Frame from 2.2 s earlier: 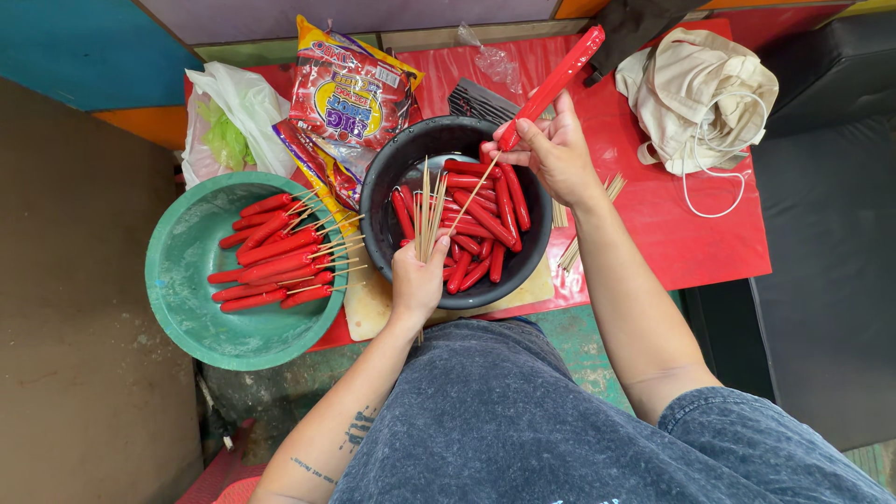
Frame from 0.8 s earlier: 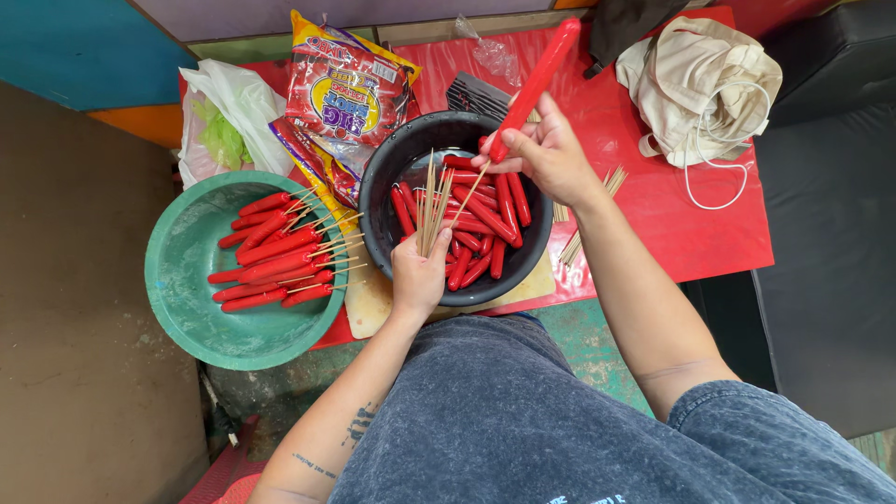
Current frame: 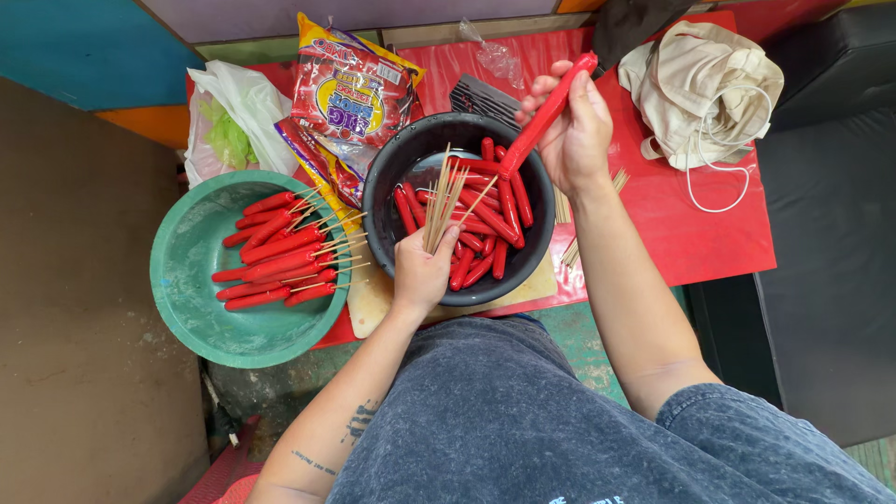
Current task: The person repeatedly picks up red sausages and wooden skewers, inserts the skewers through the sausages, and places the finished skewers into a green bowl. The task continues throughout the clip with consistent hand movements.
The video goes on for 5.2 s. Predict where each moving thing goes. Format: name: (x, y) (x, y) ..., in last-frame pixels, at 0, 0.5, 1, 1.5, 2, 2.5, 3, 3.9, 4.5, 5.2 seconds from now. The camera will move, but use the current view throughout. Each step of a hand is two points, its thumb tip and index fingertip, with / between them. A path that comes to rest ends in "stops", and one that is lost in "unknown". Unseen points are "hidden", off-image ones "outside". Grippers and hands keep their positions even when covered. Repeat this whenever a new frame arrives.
red sausage: (546, 116) (523, 126) (504, 139) (516, 133) (535, 112) (511, 130) (501, 140) (504, 125) (502, 133) (481, 149)
left hand: (455, 229)/(459, 226) (456, 231)/(459, 228) (458, 228)/(464, 227) (473, 223)/(479, 221) (468, 230)/(475, 229) (466, 221)/(473, 221) (465, 215)/(471, 213) (458, 215)/(462, 214) (458, 226)/(466, 230) (452, 220)/(456, 224)
right hand: (589, 70)/(558, 70) (555, 79)/(533, 87) (528, 99)/(509, 106) (545, 84)/(525, 93) (568, 65)/(546, 75) (539, 86)/(518, 94) (532, 91)/(510, 105) (543, 67)/(519, 80) (536, 79)/(513, 92) (508, 101)/(488, 116)

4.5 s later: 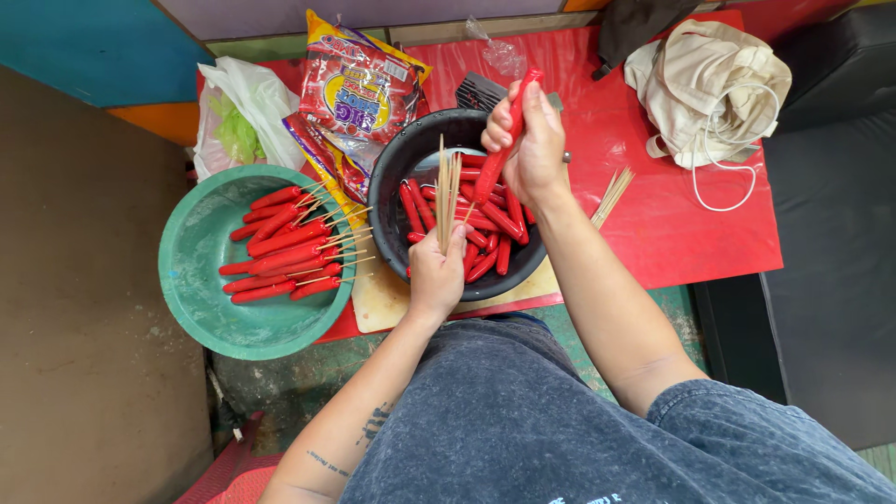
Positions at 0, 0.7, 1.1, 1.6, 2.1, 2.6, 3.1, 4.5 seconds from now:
bundle of wooden skewers: (447, 207) (437, 205) (435, 208) (357, 226) (237, 299) (261, 270) (375, 203) (444, 199)
red sausage: (505, 136) (485, 151) (479, 148) (385, 165) (254, 187) (272, 204) stops
left hand: (461, 227)/(468, 231) (455, 221)/(459, 226) (453, 228)/(460, 218) (375, 235)/(388, 230) (264, 312)/(265, 308) (289, 289)/(289, 276) (392, 223)/(395, 212) (456, 225)/(461, 228)
right hand: (540, 82)/(517, 96) (512, 104)/(492, 119) (507, 92)/(490, 108) (376, 157)/(365, 143) (279, 184)/(252, 172) (302, 188)/(278, 177) (458, 252)/(460, 248) (527, 121)/(528, 107)

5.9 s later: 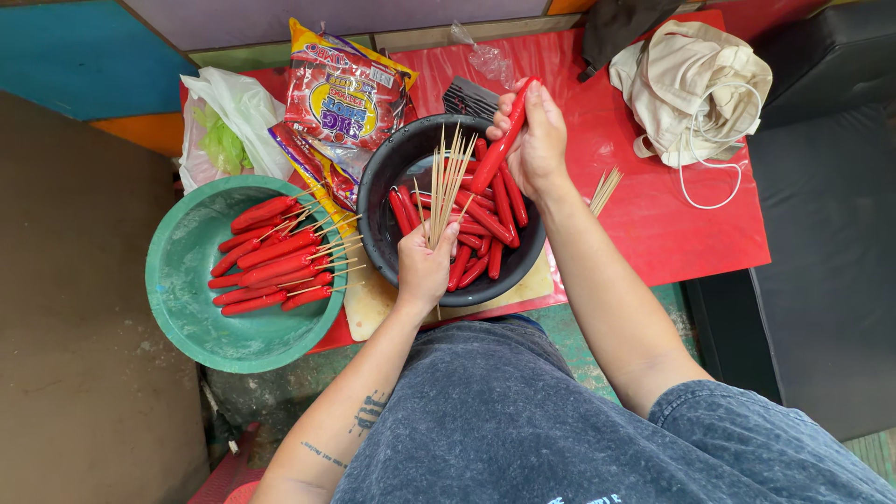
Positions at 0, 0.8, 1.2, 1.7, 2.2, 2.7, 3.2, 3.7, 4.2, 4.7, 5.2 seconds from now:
bundle of wooden skewers: (442, 200) (437, 205) (437, 209) (440, 204) (437, 201) (329, 223) (227, 301) (219, 273) (346, 204) (399, 199) (433, 211)
red sausage: (501, 137) (502, 131) (491, 146) (481, 161) (479, 160) (365, 135) (239, 212) (255, 217) stops
red sausage: hidden hidden hidden hidden hidden hidden hidden hidden hidden (440, 229) (513, 131)
left hand: (455, 225)/(462, 226) (449, 230)/(457, 235) (451, 233)/(457, 237) (454, 227)/(461, 228) (452, 223)/(458, 225) (349, 241)/(364, 247) (258, 311)/(263, 311) (254, 287)/(252, 276) (368, 228)/(368, 218) (415, 222)/(419, 212) (450, 236)/(445, 234)
right hand: (537, 83)/(519, 91) (538, 75)/(519, 81) (520, 97)/(505, 103) (508, 110)/(493, 117) (505, 113)/(487, 115) (370, 152)/(366, 128) (277, 215)/(249, 209) (309, 220)/(283, 214) (439, 275)/(418, 270) (443, 241)/(439, 229) (503, 148)/(495, 140)

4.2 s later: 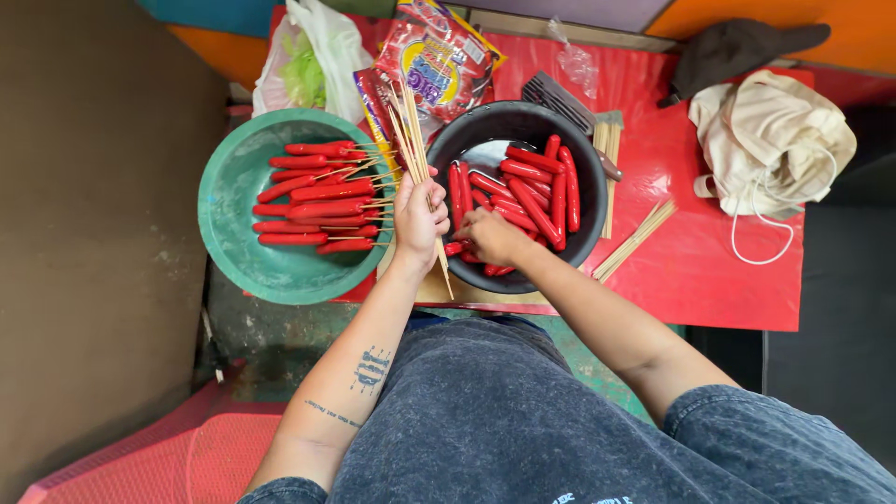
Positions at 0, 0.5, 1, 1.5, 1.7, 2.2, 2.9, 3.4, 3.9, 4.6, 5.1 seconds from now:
bundle of wooden skewers: (414, 154) (464, 161) (493, 180) (491, 181) (493, 181) (498, 175) (503, 178) (504, 178) (506, 183) (501, 178) (510, 172)
red sausage: hidden (487, 205) (586, 118) (597, 109) (602, 109) (584, 124) (580, 140) (559, 157) (572, 144) (549, 156) (566, 146)
left hand: (429, 182)/(431, 173) (475, 186)/(479, 178) (505, 207)/(500, 205) (499, 209)/(502, 211) (501, 210)/(504, 210) (505, 203)/(508, 207) (511, 208)/(511, 217) (514, 208)/(517, 212) (512, 212)/(511, 228) (510, 207)/(510, 221) (518, 203)/(522, 212)
right hand: (476, 250)/(457, 241) (488, 216)/(486, 205) (574, 132)/(566, 124) (581, 124)/(574, 120) (581, 127)/(577, 120) (564, 148)/(558, 137) (628, 103)/(606, 107) (597, 123)/(579, 126) (617, 105)/(598, 109) (586, 118)/(566, 123) (608, 105)/(587, 112)

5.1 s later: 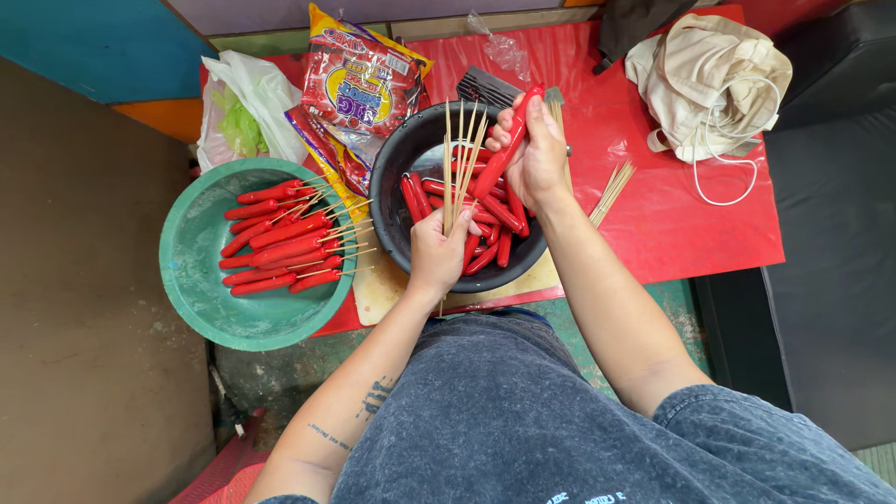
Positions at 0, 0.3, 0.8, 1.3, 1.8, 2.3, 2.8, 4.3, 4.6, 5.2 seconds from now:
bundle of wooden skewers: (455, 179) (449, 176) (444, 181) (339, 223) (239, 288) (265, 263) (376, 210) (438, 186) stops
red sausage: (507, 143) (499, 147) (489, 149) (378, 149) (248, 184) (269, 195) stops
left hand: (467, 209)/(475, 217) (463, 208)/(469, 219) (460, 210)/(467, 220) (358, 241)/(376, 246) (274, 300)/(276, 297) (300, 279)/(292, 276) (398, 233)/(396, 229) (452, 217)/(458, 214) stops
right hand: (537, 96)/(519, 106) (530, 101)/(512, 109) (516, 106)/(494, 111) (373, 163)/(377, 143) (280, 204)/(258, 199) (302, 205)/(278, 193) (442, 215)/(444, 216) (522, 110)/(523, 104) (521, 106)/(523, 99) (514, 112)/(517, 101)

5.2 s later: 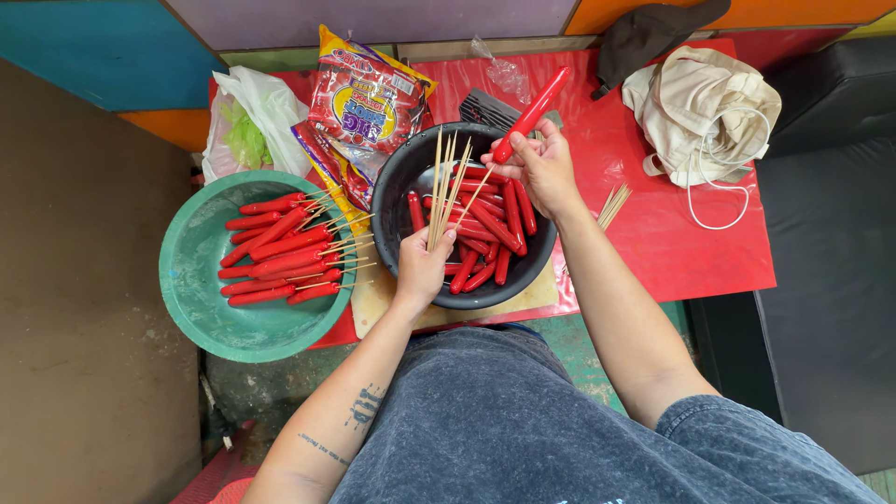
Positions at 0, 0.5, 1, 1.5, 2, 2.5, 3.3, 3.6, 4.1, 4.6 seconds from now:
red sausage: (532, 115) (534, 108) (535, 108) (535, 109) (520, 131) (515, 138) (506, 153) (507, 149) (485, 172) (476, 175)
left hand: (453, 232)/(459, 229) (448, 229)/(454, 225) (448, 227)/(454, 224) (451, 225)/(457, 224) (454, 220)/(458, 217) (456, 232)/(461, 229) (467, 235)/(472, 245) (468, 242)/(473, 249) (464, 237)/(469, 245) (457, 235)/(464, 242)
right hand: (517, 133)/(520, 122) (517, 126)/(521, 117) (516, 126)/(521, 116) (512, 130)/(520, 116) (505, 153)/(504, 133) (550, 97)/(532, 100) (530, 111)/(517, 115) (529, 108)/(516, 111) (505, 131)/(491, 136) (494, 135)/(481, 139)

